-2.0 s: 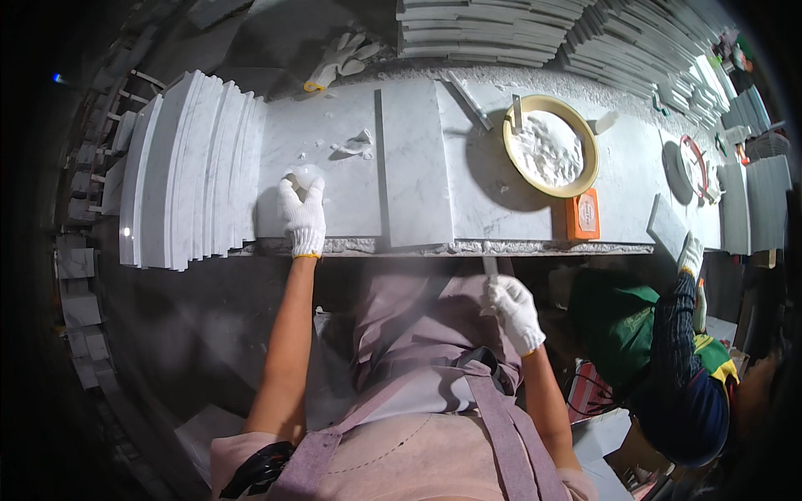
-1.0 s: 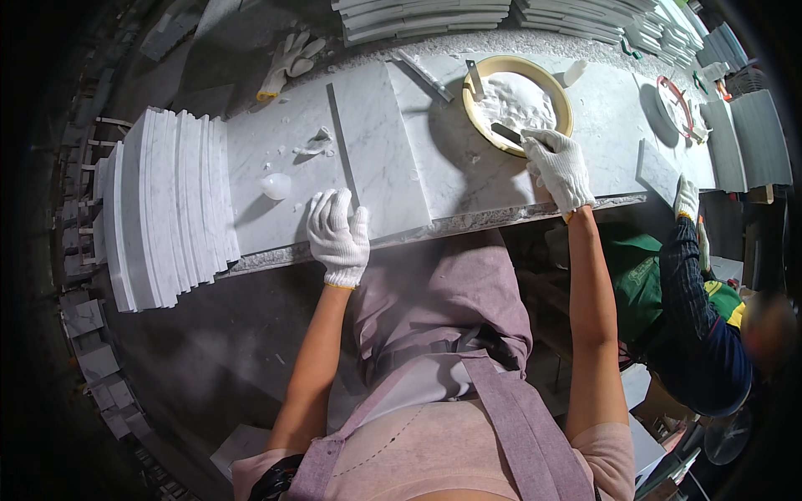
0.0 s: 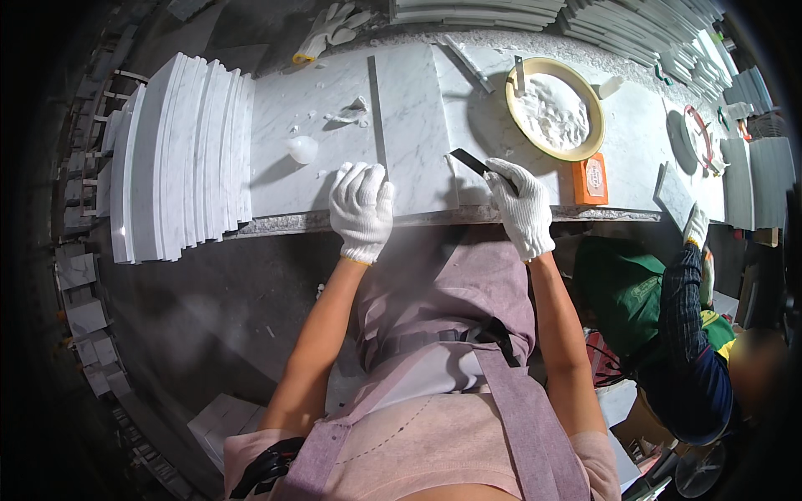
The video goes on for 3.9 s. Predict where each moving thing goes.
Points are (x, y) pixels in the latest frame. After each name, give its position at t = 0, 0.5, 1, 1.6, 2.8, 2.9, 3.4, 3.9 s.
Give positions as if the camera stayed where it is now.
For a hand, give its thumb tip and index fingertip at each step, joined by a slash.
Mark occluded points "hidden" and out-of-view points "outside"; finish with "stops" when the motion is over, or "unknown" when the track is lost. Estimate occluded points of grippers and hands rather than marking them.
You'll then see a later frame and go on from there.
flat metal scraper blade: (470, 162) (508, 193) (524, 217) (506, 196) (453, 253) (433, 253) (474, 230) (484, 200)
flat metal scraper blade: (519, 74) (519, 74) (519, 74) (519, 74) (519, 74) (519, 74) (519, 74) (537, 75)
left hand: (389, 185)/(380, 167) (445, 178)/(442, 135) (441, 190)/(443, 146) (471, 233)/(470, 202) (458, 284)/(453, 281) (439, 279)/(444, 270) (460, 255)/(466, 257) (473, 226)/(475, 217)
right hand: (491, 175)/(492, 161) (527, 210)/(523, 200) (540, 237)/(535, 225) (522, 226)/(513, 202) (464, 289)/(463, 257) (478, 280)/(471, 252) (534, 93)/(541, 76) (559, 69)/(550, 59)

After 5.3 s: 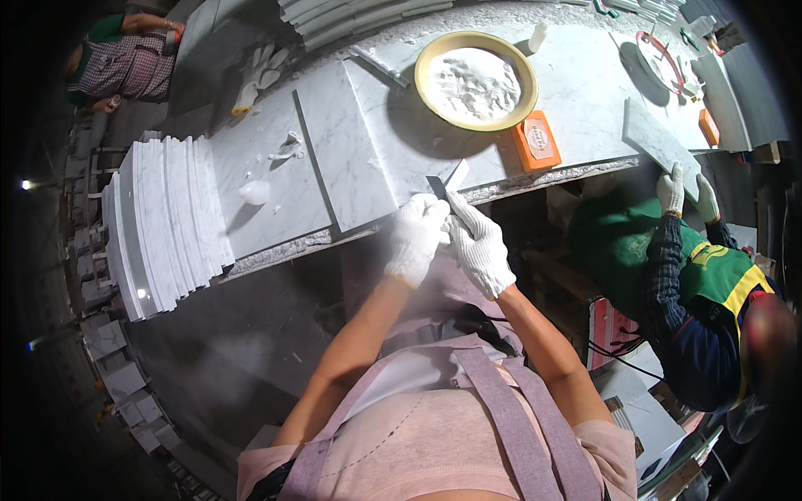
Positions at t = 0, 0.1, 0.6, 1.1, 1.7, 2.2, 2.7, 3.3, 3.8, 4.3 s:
flat metal scraper blade: (437, 188) (437, 186) (443, 180) (447, 176) (444, 179) (463, 170) (459, 174) (439, 185) (458, 189) (462, 191)
right hand: (451, 223)/(451, 194) (455, 217)/(453, 189) (459, 203)/(452, 178) (462, 208)/(455, 187) (458, 206)/(449, 181) (476, 195)/(465, 172) (462, 203)/(460, 191) (460, 210)/(456, 188) (478, 215)/(469, 192) (480, 207)/(471, 182)

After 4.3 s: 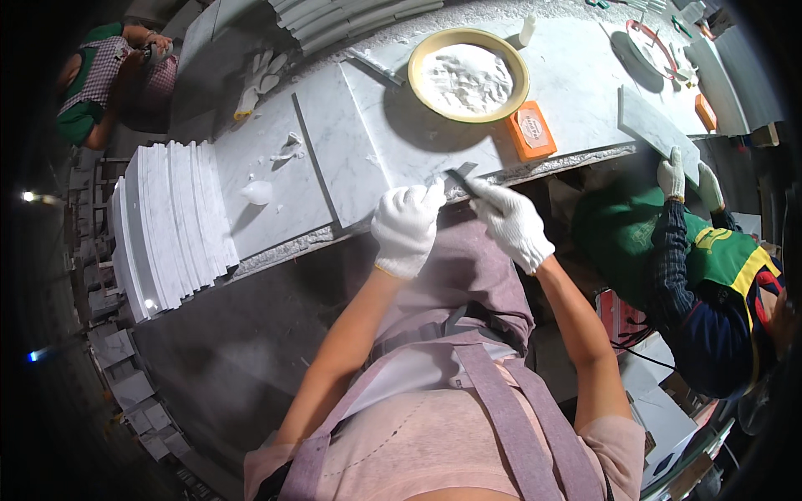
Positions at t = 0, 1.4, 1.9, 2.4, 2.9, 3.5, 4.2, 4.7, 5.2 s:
flat metal scraper blade: (461, 172) (425, 90) stops
flat metal scraper blade: (460, 183) (487, 206) (483, 193) (455, 163) (397, 139) (362, 149) (362, 150) (363, 151) (357, 157)
left hand: (435, 200)/(439, 188) (375, 158)/(348, 123) (388, 188)/(371, 147) (381, 180)/(363, 138) (386, 188)/(364, 152) (377, 216)/(354, 191) stops
right hand: (478, 197)/(468, 174) (490, 229)/(501, 202) (480, 223)/(486, 192) (466, 190)/(462, 182) (432, 158)/(416, 134) (393, 153)/(377, 144) (398, 161)/(377, 150) (394, 168)/(377, 151) (386, 159)/(370, 148)

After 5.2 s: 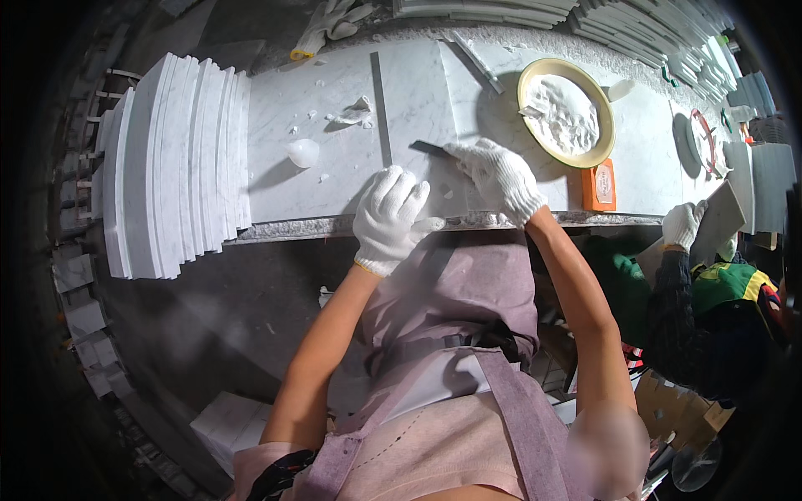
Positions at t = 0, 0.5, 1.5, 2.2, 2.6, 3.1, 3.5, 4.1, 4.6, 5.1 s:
rectangular white marble tile: (417, 123) (417, 123) (417, 123) (417, 123) (417, 123) (417, 123) (417, 123) (429, 161) (473, 224) (477, 224)
flat metal scraper blade: (432, 149) (469, 211) (517, 282) (514, 250) (517, 252) (500, 242) (479, 245) (451, 247) (536, 258) (546, 231)
left hand: (446, 222)/(420, 187) (429, 213)/(418, 192) (449, 301)/(455, 288) (455, 202)/(453, 169) (459, 214)/(459, 192) (411, 101)/(398, 81) (431, 110)/(426, 89) (448, 92)/(416, 53) (461, 169)/(438, 122) (509, 233)/(519, 198)
right hand: (463, 162)/(449, 145) (500, 222)/(481, 207) (518, 299)/(508, 295) (509, 273)/(501, 279) (510, 285)/(505, 278) (493, 269)/(479, 262) (476, 265)/(465, 261) (451, 265)/(443, 260) (529, 273)/(522, 262) (534, 250)/(532, 244)

